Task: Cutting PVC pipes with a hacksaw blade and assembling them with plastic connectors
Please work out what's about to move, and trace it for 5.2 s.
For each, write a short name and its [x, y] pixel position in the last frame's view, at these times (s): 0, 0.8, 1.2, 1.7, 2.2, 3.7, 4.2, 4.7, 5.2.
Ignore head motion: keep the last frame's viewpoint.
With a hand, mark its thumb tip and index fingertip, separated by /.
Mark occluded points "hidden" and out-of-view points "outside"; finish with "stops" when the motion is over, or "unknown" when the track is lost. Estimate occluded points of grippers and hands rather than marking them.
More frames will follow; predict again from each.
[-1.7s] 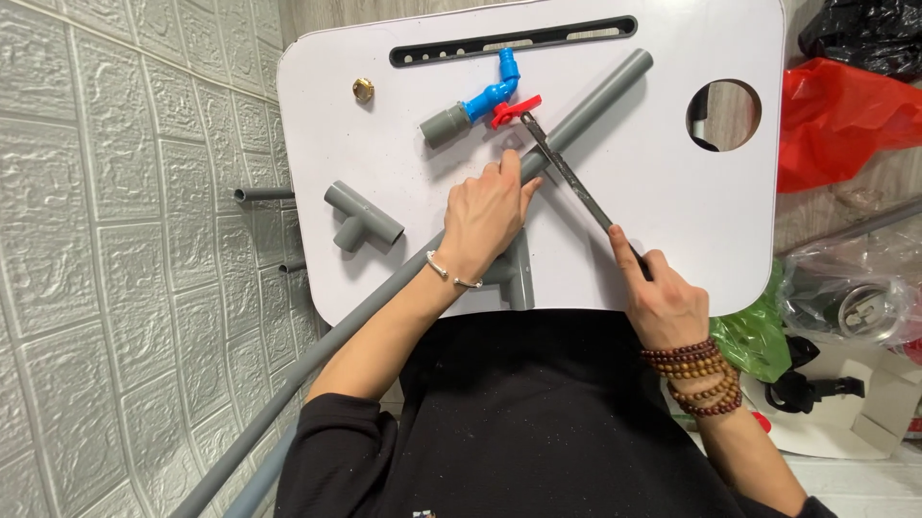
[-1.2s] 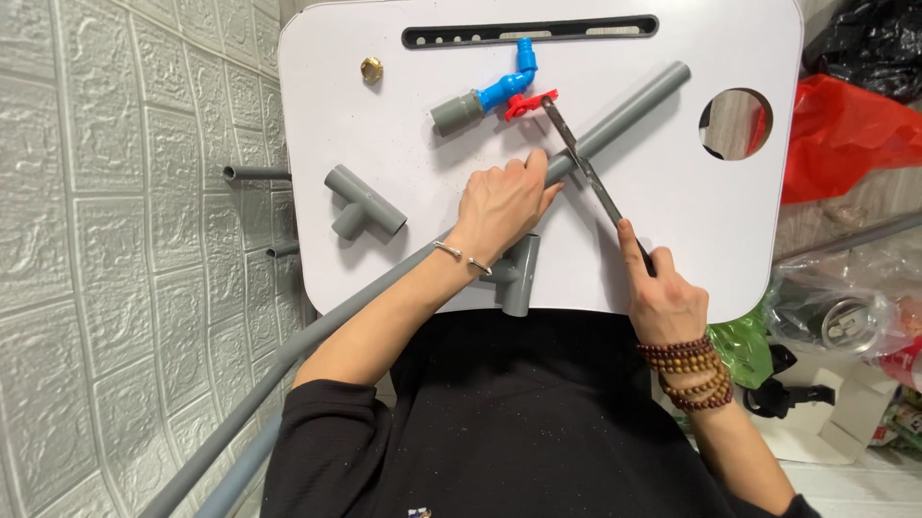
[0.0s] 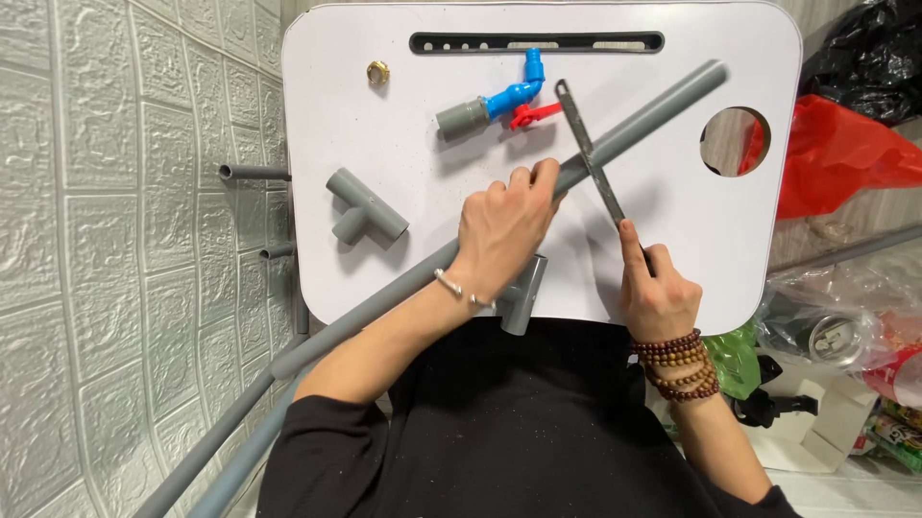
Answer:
long gray PVC pipe: [468, 242] [503, 247] [519, 250] [461, 239] [475, 223] [473, 228] [464, 240] stops
hacksaw blade with black handle: [606, 190] [625, 203] [635, 219] [594, 190] [600, 191] [605, 206] [599, 195] [593, 187] [585, 174]
blue plastic tap with red handle: [503, 102] [503, 102] [503, 102] [503, 102] [503, 102] [503, 102] [503, 102] [503, 102] [524, 98]
left hand: [562, 194]/[536, 184] [576, 205]/[541, 194] [557, 207]/[558, 192] [564, 198]/[532, 190] stops
right hand: [636, 258]/[620, 220] [651, 262]/[641, 233] [645, 262]/[643, 232] [626, 243]/[612, 208] [635, 246]/[612, 211] [639, 257]/[616, 223] [634, 254]/[615, 220] [622, 243]/[605, 210] [618, 232]/[600, 201]

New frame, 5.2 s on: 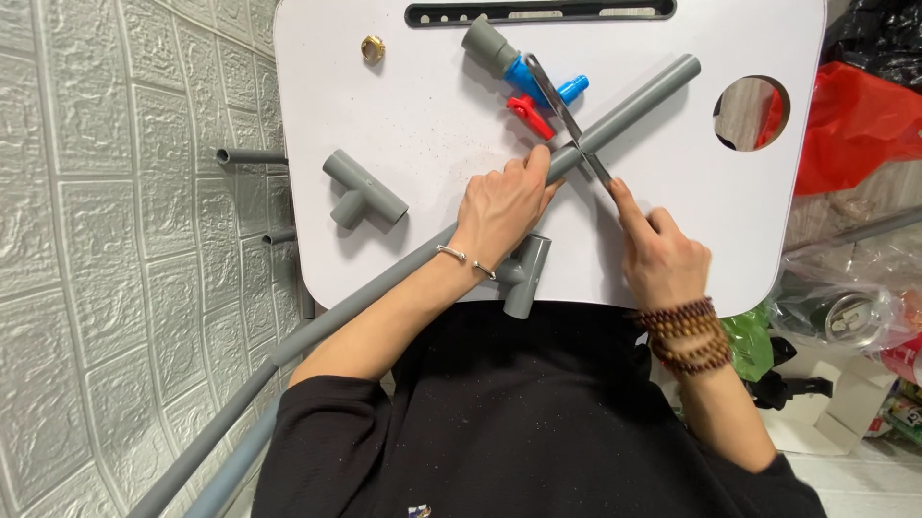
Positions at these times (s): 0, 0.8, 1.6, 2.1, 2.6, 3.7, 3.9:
long gray PVC pipe: [468, 227] [478, 215] [478, 244] [509, 283] [496, 270] [451, 224] [468, 236]
hacksaw blade with black handle: [591, 157] [608, 143] [566, 139] [621, 218] [578, 178] [543, 155] [539, 151]
left hand: [556, 186]/[531, 175] [572, 179]/[548, 166] [553, 216]/[526, 198] [575, 267]/[552, 228] [559, 251]/[541, 212] [520, 183]/[500, 201] [530, 198]/[505, 209]
right hand: [625, 216]/[607, 185] [638, 218]/[629, 180] [611, 218]/[610, 178] [620, 248]/[626, 217] [613, 245]/[625, 207] [585, 217]/[588, 179] [582, 219]/[586, 183]

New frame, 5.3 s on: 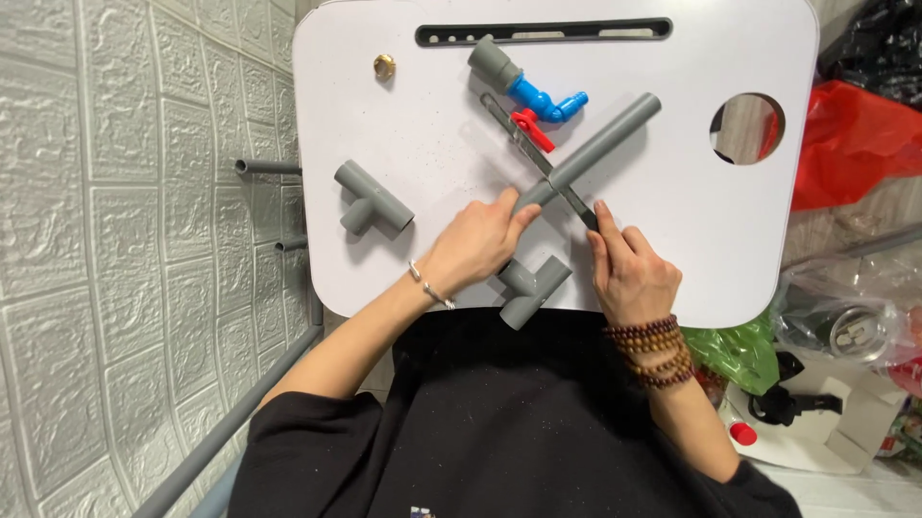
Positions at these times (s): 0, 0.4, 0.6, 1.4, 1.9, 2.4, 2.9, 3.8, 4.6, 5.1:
long gray PVC pipe: [475, 248] [481, 243] [490, 248] [498, 255] [499, 269] [499, 279] [485, 279] [479, 288] stops
hacksaw blade with black handle: [558, 183] [569, 180] [570, 177] [568, 181] [561, 189] [565, 191] [570, 195] [554, 183] [547, 190] [528, 158]
left hand: [537, 210]/[511, 225] [548, 221]/[537, 171] [565, 210]/[599, 164] [565, 211]/[538, 179] [589, 197]/[580, 204] [588, 197]/[582, 191] [569, 219]/[557, 239] [560, 200]/[555, 220] [558, 202]/[544, 225] [569, 201]/[551, 226]
right hand: [591, 239]/[596, 210] [601, 242]/[607, 214] [599, 242]/[605, 210] [602, 243]/[607, 209] [600, 251]/[607, 217] [615, 253]/[621, 220] [613, 255]/[618, 221] [594, 237]/[600, 202] [590, 242]/[594, 210] [572, 225]/[579, 190]

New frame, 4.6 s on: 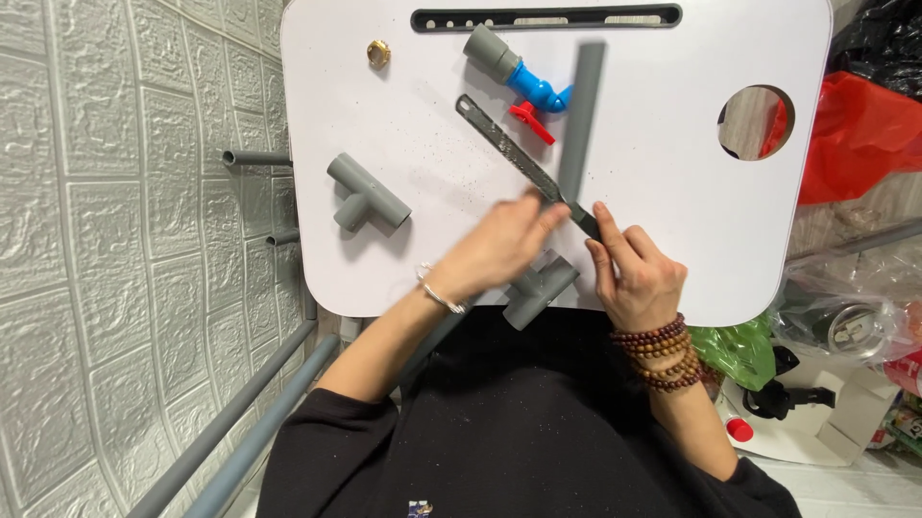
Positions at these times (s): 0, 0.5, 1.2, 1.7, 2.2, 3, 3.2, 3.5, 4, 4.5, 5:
long gray PVC pipe: [475, 292] [481, 289] [477, 285] [409, 301] [435, 306] [435, 250] [439, 238] [442, 239] [455, 275] [445, 270] [366, 152]
hacksaw blade with black handle: [547, 186] [528, 153] [583, 213] [668, 62] [863, 137] [828, 151] [658, 189] [612, 201] [613, 185] [625, 174] [711, 143]
left hand: [560, 199]/[545, 222] [572, 199]/[553, 224] [569, 219]/[550, 206] [585, 253]/[579, 206] [610, 260]/[601, 198] [583, 209]/[564, 173] [576, 194]/[571, 158] [574, 194]/[587, 151] [581, 209]/[596, 161] [583, 187]/[595, 133] [572, 106]/[598, 23]
right hand: [592, 239]/[596, 206] [574, 222]/[581, 186] [609, 259]/[606, 249] [604, 172]/[598, 150] [681, 215]/[662, 173] [734, 282]/[742, 240] [658, 296]/[672, 238] [628, 287]/[633, 237] [618, 271]/[627, 222] [624, 261]/[641, 208] [692, 235]/[697, 209]

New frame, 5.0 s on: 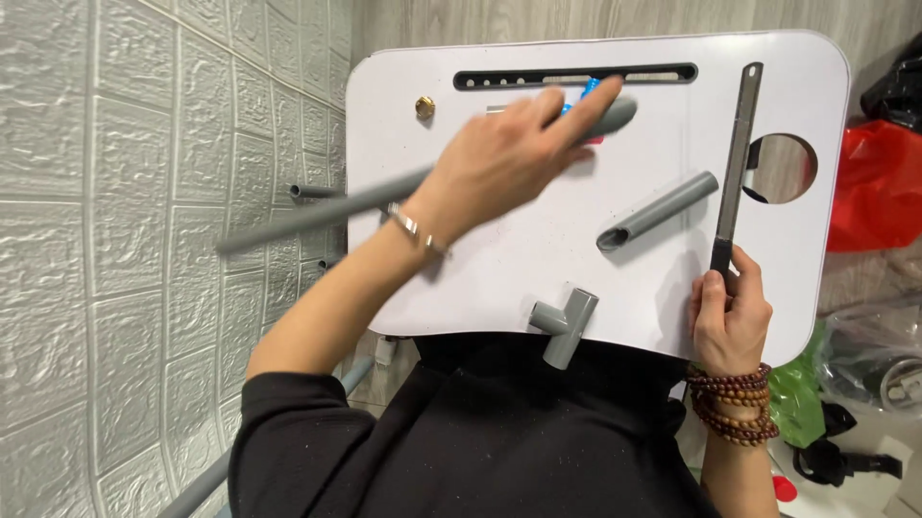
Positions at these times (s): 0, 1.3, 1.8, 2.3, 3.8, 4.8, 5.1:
long gray PVC pipe: [411, 187] [491, 76] stops
short gray PVC pipe with slanted end: [658, 210] [658, 210] [692, 198] [663, 220] [522, 232] [509, 238] [508, 238]
hacksaw blade with black handle: [732, 187] [702, 234] hidden hidden [539, 216] [532, 225] [527, 223]
left hand: [591, 151]/[610, 83] [598, 170]/[560, 180] [662, 230]/[687, 211] [646, 227]/[664, 201] [539, 245]/[525, 212] [519, 246]/[506, 224] [518, 246]/[506, 224]
right hand: [715, 273]/[721, 249] [711, 344]/[724, 311] outside unknown

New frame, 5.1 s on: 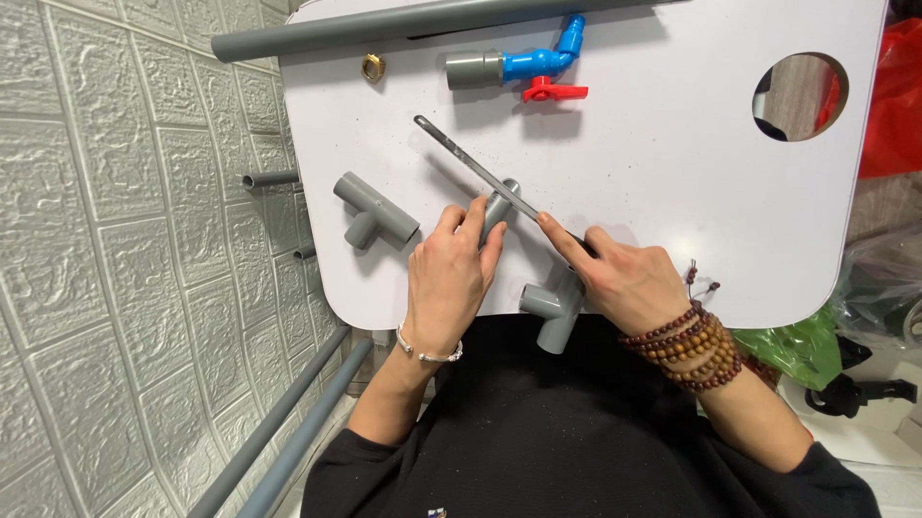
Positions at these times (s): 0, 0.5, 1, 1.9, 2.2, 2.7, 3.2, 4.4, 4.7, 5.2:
short gray PVC pipe with slanted end: [487, 224] [478, 227] [480, 229] [484, 233] [484, 233] [488, 245] [478, 233] [479, 226] [489, 207] [483, 218]
hacksaw blade with black handle: [510, 197] [515, 206] [524, 211] [538, 222] [519, 213] [528, 208] [574, 201] [640, 179] [651, 186] [652, 187]
left hand: [502, 228]/[486, 202] [493, 226]/[477, 204] [493, 231]/[480, 207] [499, 238]/[487, 213] [497, 236]/[484, 210] [505, 245]/[494, 219] [491, 239]/[480, 209] [492, 234]/[478, 203] [506, 219]/[479, 186] [477, 440]/[502, 416]
right hand: [590, 257]/[543, 218] [596, 263]/[549, 226] [604, 269]/[553, 231] [620, 282]/[568, 239] [597, 272]/[550, 230] [607, 270]/[553, 227] [628, 261]/[625, 236] [686, 243]/[689, 218] [700, 256]/[720, 221] [606, 335]/[599, 317]

